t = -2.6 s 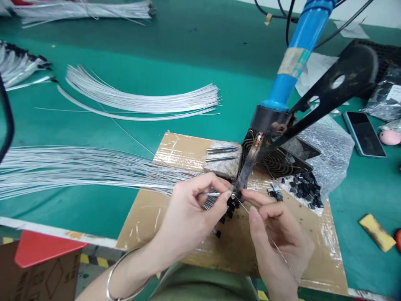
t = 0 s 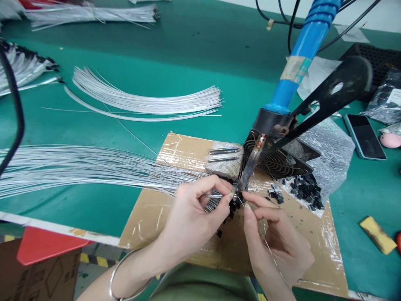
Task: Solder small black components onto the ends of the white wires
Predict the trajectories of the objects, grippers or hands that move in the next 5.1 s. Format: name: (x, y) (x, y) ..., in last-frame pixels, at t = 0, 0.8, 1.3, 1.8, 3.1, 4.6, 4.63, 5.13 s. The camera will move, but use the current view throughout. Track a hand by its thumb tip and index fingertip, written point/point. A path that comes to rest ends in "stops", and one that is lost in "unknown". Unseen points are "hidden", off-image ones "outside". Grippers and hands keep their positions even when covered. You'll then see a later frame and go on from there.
thin silver solder wire: (267, 244) (266, 243) (265, 244) (265, 243) (267, 239) (324, 240) (324, 239) (318, 236)
left hand: (228, 195)/(232, 204) (229, 196)/(233, 205) (228, 196)/(232, 205) (229, 195)/(231, 204) (231, 190)/(230, 197) (139, 145)/(153, 151) (139, 143)/(151, 150) (176, 120)/(178, 115)
right hand: (247, 210)/(247, 221) (245, 209)/(246, 217) (245, 209)/(246, 217) (245, 209)/(246, 218) (244, 206)/(245, 215) (299, 209)/(301, 213) (299, 209)/(301, 213) (293, 205)/(298, 211)

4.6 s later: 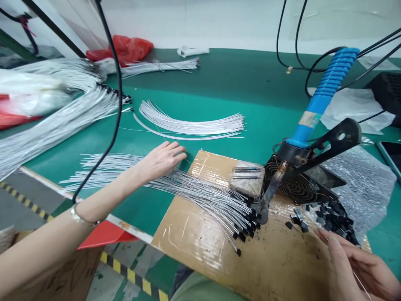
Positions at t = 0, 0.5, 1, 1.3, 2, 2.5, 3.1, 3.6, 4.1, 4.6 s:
thin silver solder wire: (361, 283) (354, 278) (353, 277) (355, 280) outside (297, 295) (300, 290) (299, 279) (299, 277) (285, 280)
pair of white wires: hidden hidden (195, 127) (187, 121) (181, 202) (182, 205) (176, 201) (171, 200) stops
left hand: (178, 157)/(184, 163) (205, 139)/(207, 135) (197, 125)/(199, 126) (198, 116)/(194, 121) (199, 213)/(185, 224) (205, 217)/(195, 232) (204, 214)/(196, 229) (196, 211)/(208, 216) (189, 216)/(214, 217) (217, 229)/(234, 220)
right hand: (326, 240)/(330, 246) (320, 235)/(326, 243) (318, 233)/(326, 243) (321, 234)/(328, 244) (312, 265)/(299, 264) (259, 249)/(260, 271) (263, 248)/(264, 265) (262, 241)/(262, 258) (266, 239)/(263, 256) (260, 245)/(257, 264)

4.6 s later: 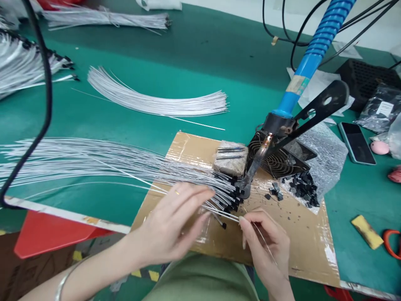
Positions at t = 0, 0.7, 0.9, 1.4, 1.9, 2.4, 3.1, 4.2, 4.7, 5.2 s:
thin silver solder wire: (264, 241) (274, 221) (285, 218) (286, 225) (269, 228) (269, 228) (269, 227) (268, 224) (270, 225) (272, 226)
pair of white wires: (144, 186) (148, 184) (152, 173) (148, 184) (154, 187) (155, 190) (155, 190) (155, 193) stops
left hand: (202, 209)/(219, 198) (226, 202)/(226, 215) (208, 207)/(209, 231) (237, 207)/(227, 217) (238, 204)/(234, 216) (242, 205)/(237, 214) (240, 205)/(236, 216) (236, 206)/(235, 219) (235, 205)/(235, 215) (234, 203)/(235, 215)
right hand: (243, 217)/(240, 233) (271, 210)/(251, 215) (311, 213)/(268, 210) (277, 208)/(260, 213) (248, 206)/(239, 207) (247, 209)/(240, 208) (247, 209)/(240, 206) (247, 210)/(242, 214) (249, 208)/(241, 211) (249, 206)/(241, 209)

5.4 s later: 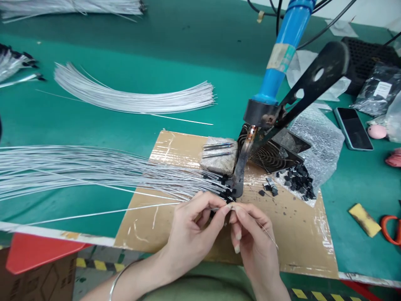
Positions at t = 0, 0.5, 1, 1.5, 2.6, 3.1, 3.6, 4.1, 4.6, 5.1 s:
thin silver solder wire: (263, 229) (262, 227) (263, 225) (264, 223) (283, 240) (290, 231) (270, 233) (272, 231) (271, 231) (268, 234)
small black component: hidden hidden hidden hidden (267, 187) (257, 205) (233, 207) (241, 207) (236, 206) (233, 208)
left hand: (224, 205)/(226, 217) (227, 203)/(224, 214) (227, 206)/(226, 216) (225, 205)/(225, 214) (224, 205)/(230, 209) (224, 204)/(226, 211) (229, 206)/(229, 215) (225, 201)/(225, 212) (225, 203)/(226, 214) (226, 205)/(227, 218)
right hand: (238, 208)/(230, 210) (239, 209)/(232, 207) (237, 210)/(233, 213) (238, 209)/(233, 212) (265, 192)/(262, 194) (257, 200)/(255, 199) (238, 200)/(236, 205) (242, 198)/(240, 203) (241, 199)/(238, 204) (237, 201)/(234, 206)

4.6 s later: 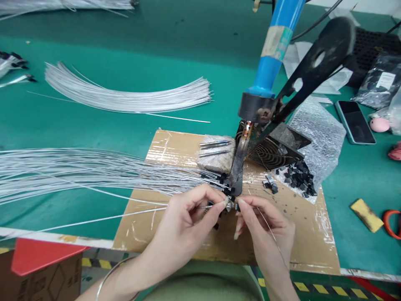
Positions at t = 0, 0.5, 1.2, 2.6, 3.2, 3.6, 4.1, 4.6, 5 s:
thin silver solder wire: (271, 231) (268, 233) (268, 222) (266, 227) (268, 228) (266, 227) stops
pair of white wires: (125, 214) (126, 213) (125, 211) (123, 199) (121, 198) (120, 198) (117, 200) stops
small black component: (235, 206) (231, 207) (229, 201) (229, 185) stops
left hand: (223, 203)/(225, 213) (225, 204)/(225, 218) (225, 199)/(225, 209) (224, 184)/(224, 192) (224, 184)/(225, 192) (223, 183)/(223, 193) stops
right hand: (239, 199)/(237, 203) (235, 201)/(233, 206) (264, 204)/(245, 187) (247, 201)/(251, 216) (249, 200)/(252, 217) (248, 201)/(250, 217) (247, 200)/(249, 217) stops

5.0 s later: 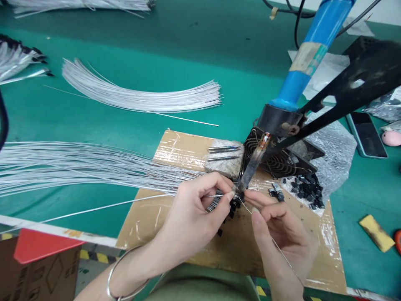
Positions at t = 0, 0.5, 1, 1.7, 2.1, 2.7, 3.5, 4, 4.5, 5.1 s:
thin silver solder wire: (273, 241) (272, 239) (272, 241) (269, 243) (268, 243) (268, 243) (268, 244) (268, 246) (272, 244) (255, 242)
pair of white wires: (125, 201) (124, 202) (123, 202) (122, 203) (122, 203) (122, 203) (122, 203) (121, 201) (120, 218) (117, 154)
small black component: (237, 194) (237, 195) (237, 195) (237, 196) (237, 196) (236, 197) (237, 198) (235, 200) (241, 215) (231, 207)
left hand: (230, 193)/(232, 203) (231, 193)/(232, 203) (229, 194)/(231, 204) (229, 194)/(231, 204) (230, 194)/(232, 204) (229, 196)/(231, 206) (229, 197)/(231, 207) (229, 197)/(231, 207) (206, 204)/(210, 213) (108, 118)/(86, 136)
right hand: (254, 208)/(255, 227) (254, 208)/(256, 226) (252, 208)/(253, 225) (249, 211)/(250, 225) (249, 211)/(249, 224) (249, 210)/(249, 223) (247, 210)/(249, 222) (249, 210)/(250, 221) (244, 209)/(243, 224) (234, 209)/(231, 218)

